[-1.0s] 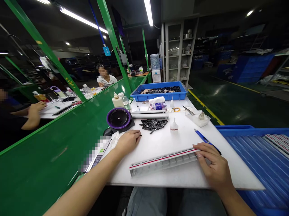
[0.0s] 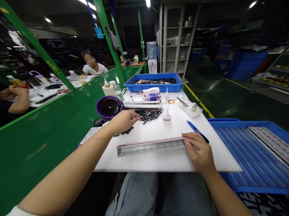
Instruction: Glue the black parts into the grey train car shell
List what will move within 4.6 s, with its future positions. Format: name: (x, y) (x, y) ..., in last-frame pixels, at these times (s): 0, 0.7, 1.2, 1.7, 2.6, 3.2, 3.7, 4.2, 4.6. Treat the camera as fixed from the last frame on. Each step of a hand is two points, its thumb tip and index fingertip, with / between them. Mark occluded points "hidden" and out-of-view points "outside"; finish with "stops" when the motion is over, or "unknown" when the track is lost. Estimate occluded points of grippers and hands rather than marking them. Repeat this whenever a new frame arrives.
black plastic window strip: hidden hidden hidden hidden (140, 127) (153, 166) (154, 184) stops
left hand: (140, 119)/(140, 122) (116, 161)/(122, 155) (119, 160)/(126, 150) (136, 129)/(137, 131) (137, 134)/(137, 128) (142, 174)/(143, 150) (140, 194)/(142, 161) (136, 188)/(134, 183) (135, 187)/(138, 182)
right hand: (186, 142)/(182, 141) (188, 143)/(184, 143) (196, 147)/(190, 141) (193, 143)/(189, 142) (195, 141)/(192, 139) (165, 168)/(158, 154) (164, 182)/(166, 175) (170, 183)/(174, 171) (168, 183)/(172, 171)

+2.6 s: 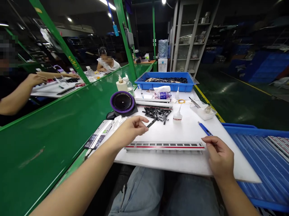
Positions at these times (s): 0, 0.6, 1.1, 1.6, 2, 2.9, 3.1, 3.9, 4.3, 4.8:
black plastic window strip: (152, 123) (167, 162) (169, 179) (171, 176) (169, 177) (164, 175) (164, 175) (159, 161) (160, 189) (155, 175)
left hand: (149, 129)/(148, 124) (156, 167)/(157, 145) (154, 186)/(157, 155) (151, 180)/(150, 174) (150, 179)/(155, 174) (151, 178)/(159, 172) (150, 178)/(158, 174) (155, 163)/(158, 152) (152, 186)/(157, 191) (148, 174)/(153, 169)
right hand: (207, 142)/(204, 141) (180, 165)/(175, 150) (179, 178)/(183, 171) (185, 181)/(190, 169) (184, 180)/(188, 169) (176, 178)/(178, 168) (177, 176)/(177, 167) (166, 177)/(159, 174) (169, 180)/(168, 179) (161, 187)/(157, 186)

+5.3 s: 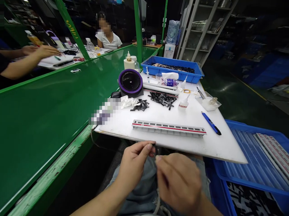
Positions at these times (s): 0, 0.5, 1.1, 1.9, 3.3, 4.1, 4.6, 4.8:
grey train car shell with red stripe: (169, 128) (169, 128) (169, 128) (169, 128) (169, 128) (163, 124) (154, 118) (154, 117)
black plastic window strip: (156, 151) (164, 146) (158, 146) (152, 153) (177, 147) (199, 128) hidden hidden
short black plastic offcut: hidden (148, 143) (149, 143) (123, 118) stops
left hand: (155, 146)/(156, 145) (144, 143)/(147, 142) (146, 150)/(152, 142) (149, 152)/(157, 144) (140, 102)/(141, 101) (191, 129)/(197, 125) (180, 125)/(187, 124) (181, 125)/(187, 125)
right hand: (163, 166)/(156, 160) (172, 145)/(172, 145) (165, 147)/(165, 146) (159, 162)/(151, 160) (182, 152)/(180, 148) (204, 133)/(199, 131) (211, 127)/(208, 123) (198, 110)/(200, 102)

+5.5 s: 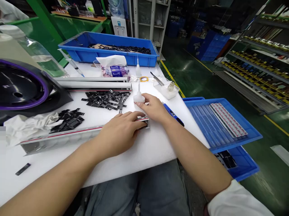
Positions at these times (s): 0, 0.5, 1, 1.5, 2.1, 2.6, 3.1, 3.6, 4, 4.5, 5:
grey train car shell with red stripe: (88, 133) (87, 134) (87, 134) (88, 138) (121, 135) stops
small white glue bottle with red label: (139, 98) (156, 92) (167, 94) (165, 91) (158, 97) (158, 89) (171, 97) (170, 93) (166, 88) (173, 98) (170, 93)
left hand: (137, 129)/(146, 127) (137, 126)/(147, 125) (138, 125)/(147, 124) (139, 140)/(147, 136) (171, 64)/(175, 70) (168, 62)/(168, 73) (185, 65)/(186, 78) (178, 67)/(178, 80) (175, 66)/(175, 78) (187, 71)/(187, 81) unknown
right hand: (137, 103)/(136, 100) (154, 89)/(154, 87) (172, 89)/(168, 93) (166, 90)/(164, 90) (164, 96)/(149, 93) (159, 90)/(152, 87) (169, 92)/(155, 95) (175, 86)/(165, 94) (169, 86)/(164, 85) (173, 89)/(162, 95) (174, 88)/(166, 88)

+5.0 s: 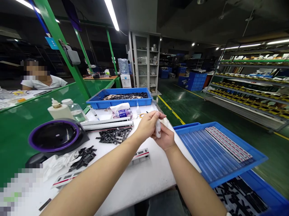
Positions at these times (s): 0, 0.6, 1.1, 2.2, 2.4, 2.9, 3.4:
small white glue bottle with red label: (158, 128) (153, 127) stops
right hand: (160, 124)/(156, 124) (151, 127)/(154, 123) (150, 127)/(152, 123) (152, 127)/(152, 124) (150, 128)/(153, 124) stops

